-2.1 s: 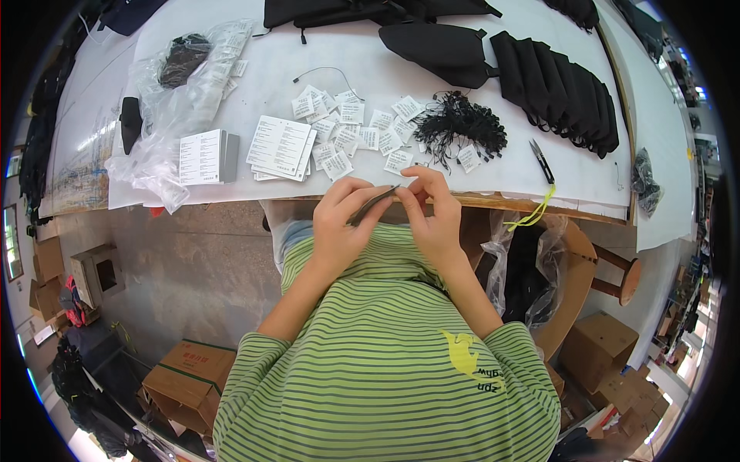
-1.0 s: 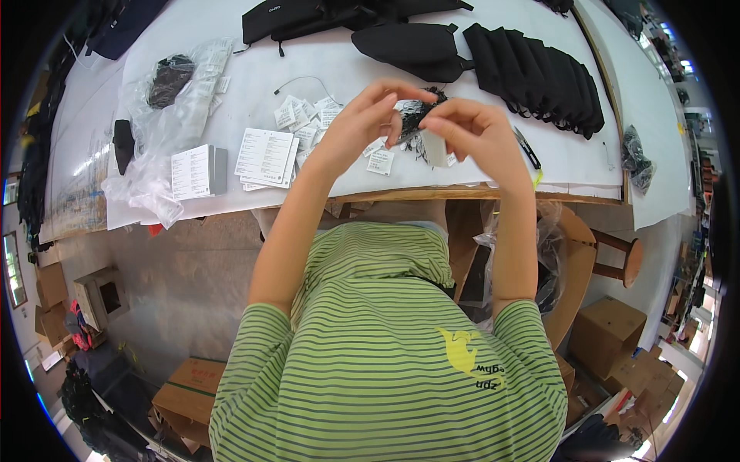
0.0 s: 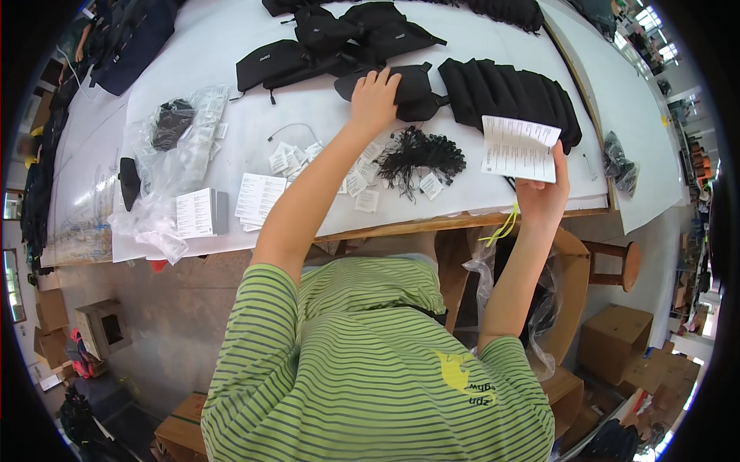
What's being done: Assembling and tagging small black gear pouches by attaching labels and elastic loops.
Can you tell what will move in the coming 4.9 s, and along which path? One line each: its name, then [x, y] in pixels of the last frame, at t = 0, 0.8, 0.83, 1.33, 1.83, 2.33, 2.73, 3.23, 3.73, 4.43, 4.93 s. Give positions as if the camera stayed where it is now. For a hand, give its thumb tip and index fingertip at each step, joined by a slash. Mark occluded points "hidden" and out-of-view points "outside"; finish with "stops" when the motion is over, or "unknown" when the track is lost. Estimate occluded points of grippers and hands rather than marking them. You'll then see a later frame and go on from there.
black zip pouch: [393, 89] [326, 137] [327, 138] [323, 167] [320, 174] [320, 174] [320, 174] [320, 174] [350, 186] [343, 181] [349, 176]
folded black-and-white hang tag: [520, 149] [452, 236] [448, 236] [353, 208] [347, 220] [366, 211] [370, 208] [366, 216] [405, 231] [413, 223] [420, 207]
thin black tag cord: hidden hidden hidden hidden [363, 214] [371, 221] [366, 229] [361, 237] [404, 225] [432, 213] [425, 209]
left hand: [395, 102]/[402, 77] [346, 188]/[353, 173] [347, 187]/[352, 174] [337, 224]/[334, 214] [325, 215]/[321, 213] [350, 230]/[346, 227] [360, 237]/[356, 234] [364, 242]/[360, 240] [347, 177]/[373, 173] [329, 193]/[328, 179] [336, 189]/[334, 178]
right hand: [558, 146]/[543, 135] [476, 209]/[476, 209] [465, 210]/[465, 210] [357, 220]/[360, 217] [363, 222]/[366, 211] [390, 217]/[390, 211] [378, 225]/[379, 227] [374, 230]/[376, 228] [415, 225]/[420, 224] [453, 204]/[454, 205] [436, 212]/[444, 193]

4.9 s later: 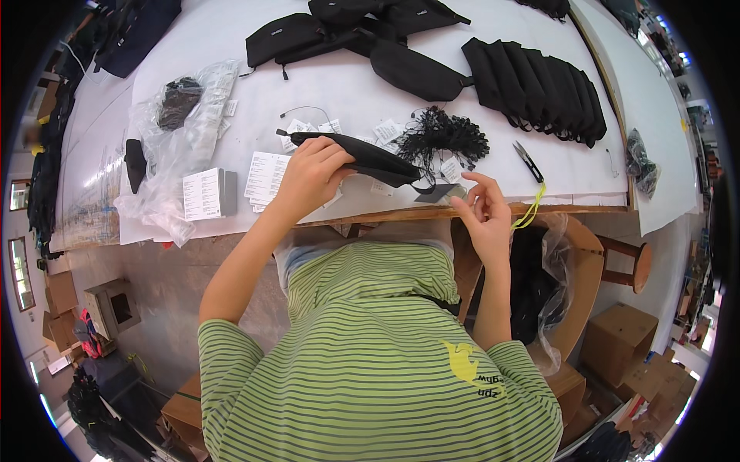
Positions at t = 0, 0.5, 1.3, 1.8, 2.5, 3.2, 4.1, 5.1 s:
black zip pouch: [364, 158] [366, 153] [378, 186] [375, 197] [385, 215] [386, 226] [381, 247] [397, 241]
folded black-and-white hang tag: [439, 194] [431, 191] [450, 195] [444, 180] [495, 152] [466, 160] [445, 211] [513, 157]
thin black tag cord: [445, 196] [435, 192] [457, 180] [444, 191] [467, 192] [473, 191] [450, 230] [487, 196]
left hand: [350, 171]/[348, 160] [352, 166]/[348, 157] [368, 216]/[361, 206] [378, 234]/[374, 221] [380, 250]/[380, 236] [371, 258]/[368, 246] [361, 275]/[365, 260] [381, 262]/[377, 245]
right hand: [456, 200]/[466, 180] [443, 205]/[446, 185] [469, 193]/[472, 186] [453, 200]/[446, 189] [490, 181]/[485, 170] [495, 175]/[502, 161] [452, 231]/[443, 230] [511, 171]/[511, 169]

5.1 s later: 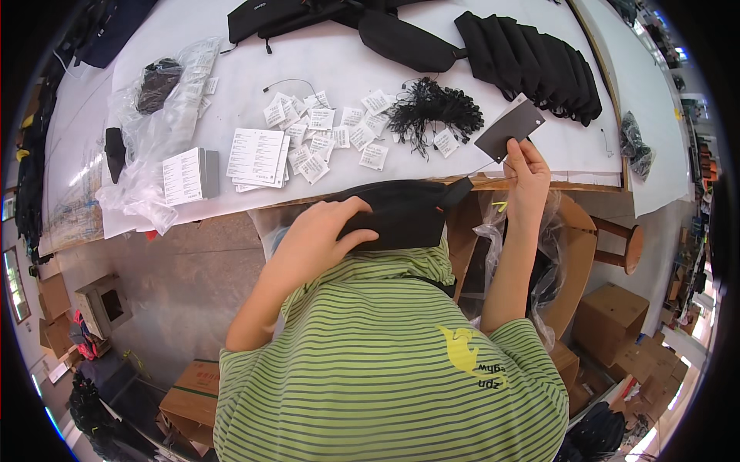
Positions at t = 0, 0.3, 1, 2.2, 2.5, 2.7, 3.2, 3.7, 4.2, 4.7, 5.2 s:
black zip pouch: [391, 215] [379, 201] [372, 216] [390, 214] [394, 204] [391, 201] [364, 178] [327, 150] [372, 187] [360, 167] [331, 153]
folded black-and-white hang tag: [510, 129] [408, 168] hidden hidden hidden hidden hidden hidden hidden hidden hidden
left hand: [373, 239]/[369, 220] [371, 231]/[365, 216] [323, 163]/[314, 146] [370, 215]/[366, 201] [366, 207]/[363, 195] [362, 202]/[360, 189] [355, 174]/[350, 151] [331, 163]/[331, 140] [380, 200]/[369, 163] [367, 168]/[361, 146] [329, 144]/[343, 142]
right hand: [508, 144]/[508, 141] [426, 181]/[428, 177] [402, 227]/[393, 222] [444, 191]/[439, 176] [437, 191]/[435, 175] [434, 205]/[428, 184] [418, 197]/[414, 180] [389, 208]/[388, 196] [409, 125]/[407, 112] [401, 155]/[404, 148] [366, 213]/[372, 207]

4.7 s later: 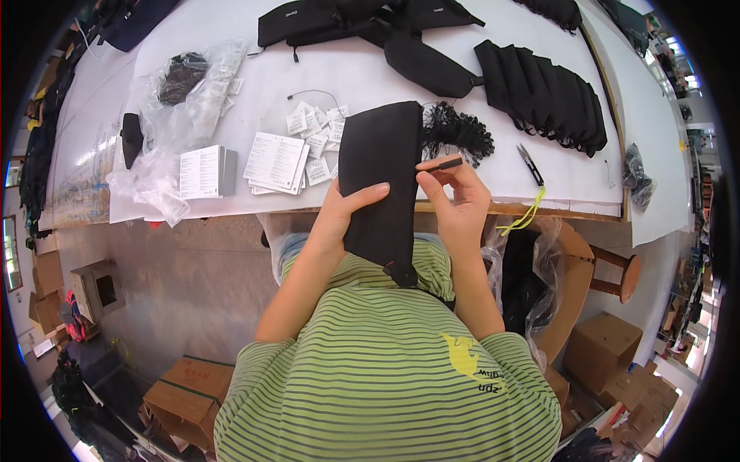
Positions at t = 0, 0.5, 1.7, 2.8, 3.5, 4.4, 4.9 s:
black zip pouch: [379, 185] [353, 169] [385, 203] [378, 173] [389, 197] [606, 128] [601, 118]
left hand: [385, 187]/[380, 165] [350, 160]/[363, 159] [377, 200]/[386, 177] [343, 174]/[358, 161] [351, 194]/[349, 187] [268, 183]/[291, 190] [287, 170]/[308, 182]
right hand: [419, 177]/[422, 171] [382, 228]/[387, 224] [428, 158]/[435, 156] [401, 209]/[409, 186] [437, 201]/[437, 186] [618, 150]/[613, 149] [613, 129]/[602, 132]

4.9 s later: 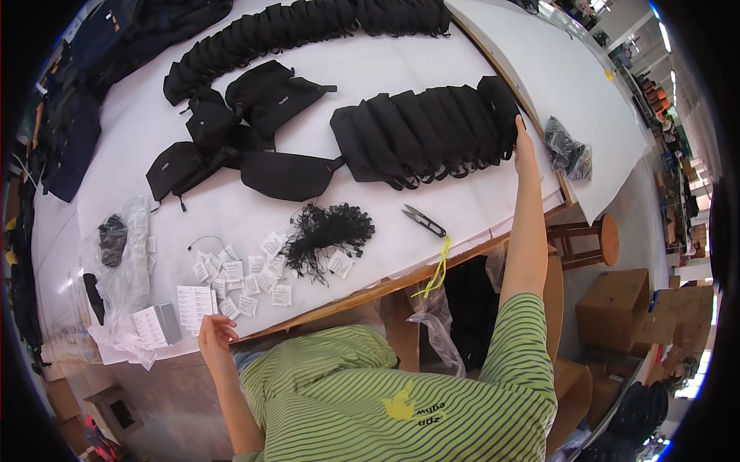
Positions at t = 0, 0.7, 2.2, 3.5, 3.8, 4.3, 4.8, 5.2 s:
folded black-and-white hang tag: hidden hidden [170, 314] [219, 330] [225, 328] [246, 330] [250, 336] [260, 340]
thin black tag cord: hidden hidden hidden [243, 310] [250, 314] [254, 314] [259, 315] [261, 318]
left hand: [204, 317]/[224, 320] [191, 321]/[208, 321] [196, 317]/[183, 317] [242, 324]/[230, 313] [249, 325]/[237, 315] [258, 333]/[243, 318] [254, 331]/[253, 318] [262, 332]/[258, 330]
right hand: [515, 116]/[508, 123] [490, 136]/[502, 129] [245, 237]/[241, 231] [246, 307]/[244, 305] [252, 311]/[250, 301] [266, 328]/[268, 318] [262, 317]/[263, 311] [263, 320]/[264, 315]

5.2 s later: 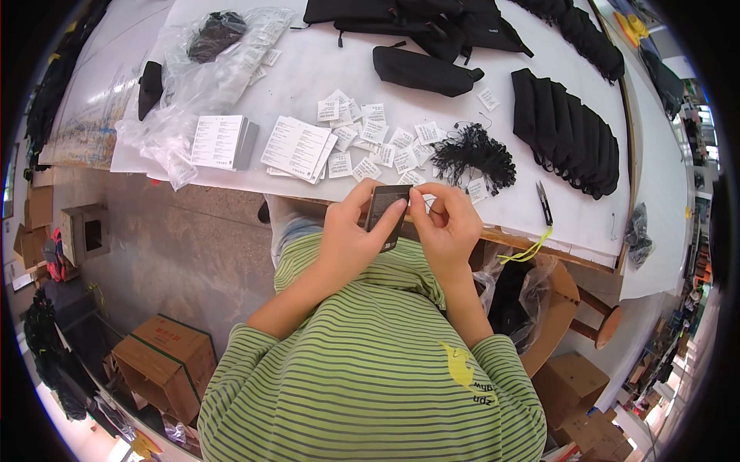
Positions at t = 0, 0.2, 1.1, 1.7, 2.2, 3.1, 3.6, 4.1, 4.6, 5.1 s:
black zip pouch: [422, 72] [422, 72] [422, 72] [422, 72] [413, 84] [392, 150] [403, 154] stops
folded black-and-white hang tag: [388, 214] [395, 210] [387, 242] [416, 193] [451, 223] [377, 218] [407, 212] [417, 209] [414, 208] [427, 199]
thin black tag cord: [412, 192] [417, 190] [406, 208] [427, 180] [411, 187] [384, 200] [414, 202] [421, 221] [414, 221] [407, 219]
left hand: [401, 206]/[390, 202] [404, 209]/[401, 194] [392, 201]/[402, 204] [429, 159]/[429, 161] [468, 112]/[466, 102] [368, 200]/[367, 195] [392, 212]/[390, 209] [408, 224]/[405, 221] [407, 223]/[404, 220] [411, 226]/[405, 211]
right hand: [411, 195]/[421, 191] [413, 199]/[422, 196] [411, 211]/[417, 205] [428, 200]/[424, 201] [455, 229]/[452, 232] [400, 208]/[400, 204] [428, 209]/[428, 198] [432, 210]/[429, 199] [419, 212]/[421, 201] [419, 222]/[419, 211]

